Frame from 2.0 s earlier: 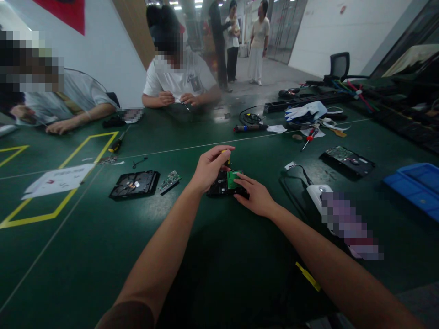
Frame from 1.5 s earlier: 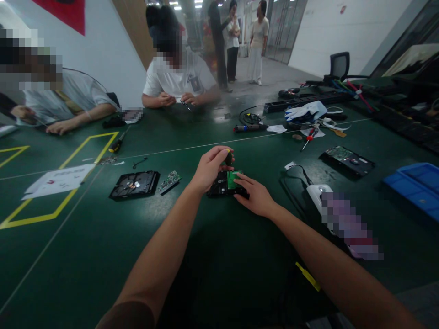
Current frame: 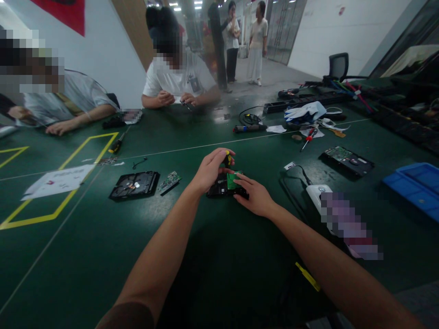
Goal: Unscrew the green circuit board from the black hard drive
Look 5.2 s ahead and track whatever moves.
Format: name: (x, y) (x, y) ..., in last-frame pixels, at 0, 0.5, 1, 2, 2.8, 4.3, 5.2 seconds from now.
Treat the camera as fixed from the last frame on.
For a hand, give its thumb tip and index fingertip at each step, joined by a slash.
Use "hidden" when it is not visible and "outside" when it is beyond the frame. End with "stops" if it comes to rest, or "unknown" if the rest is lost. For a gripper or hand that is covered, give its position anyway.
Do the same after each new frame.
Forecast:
left hand: (227, 150)/(235, 154) (233, 153)/(233, 150) (237, 159)/(228, 157) (225, 152)/(233, 153) (233, 154)/(235, 154) (235, 158)/(229, 155) (234, 159)/(230, 152)

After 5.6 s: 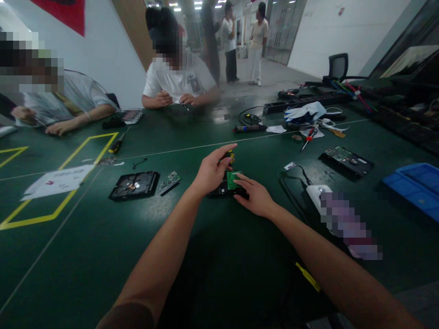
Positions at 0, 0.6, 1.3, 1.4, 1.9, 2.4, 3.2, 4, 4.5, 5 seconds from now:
small yellow and black screwdriver: (230, 160) (227, 161) (227, 159) (228, 160) (228, 162) (228, 165) (219, 160) stops
left hand: (230, 158)/(237, 144) (234, 160)/(232, 151) (230, 152)/(235, 150) (227, 148)/(235, 152) (234, 154)/(236, 148) (231, 155)/(233, 160) (223, 145)/(227, 153) (223, 145)/(227, 155) (225, 146)/(228, 159) (224, 145)/(227, 159)

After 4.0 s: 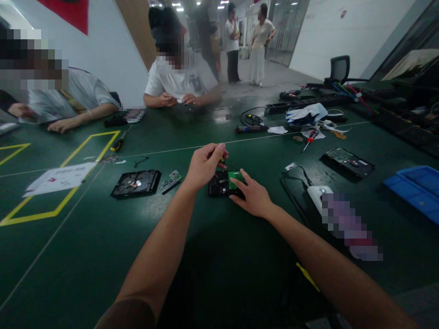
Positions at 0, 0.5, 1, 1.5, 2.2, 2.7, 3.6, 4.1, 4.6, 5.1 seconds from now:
small yellow and black screwdriver: (220, 161) (223, 162) (223, 162) (223, 163) (227, 165) (228, 165) (229, 164) stops
left hand: (225, 145)/(229, 155) (227, 146)/(230, 159) (226, 146)/(229, 159) (226, 147)/(229, 160) (233, 153)/(234, 161) (236, 156)/(237, 160) (232, 153)/(238, 156) (231, 153)/(237, 148) (235, 157)/(231, 154) (229, 155)/(237, 149)

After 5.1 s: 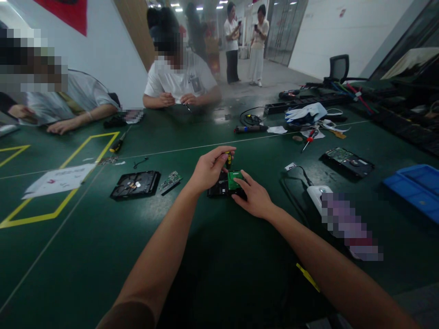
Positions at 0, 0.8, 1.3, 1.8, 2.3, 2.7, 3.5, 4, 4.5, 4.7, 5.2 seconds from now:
left hand: (228, 155)/(236, 148) (237, 162)/(240, 152) (230, 156)/(238, 150) (229, 157)/(240, 145) (231, 159)/(239, 146) (231, 159)/(241, 146) (236, 162)/(237, 152) (227, 159)/(238, 144) (229, 159)/(238, 144) (231, 158)/(235, 145) (232, 160)/(237, 148)

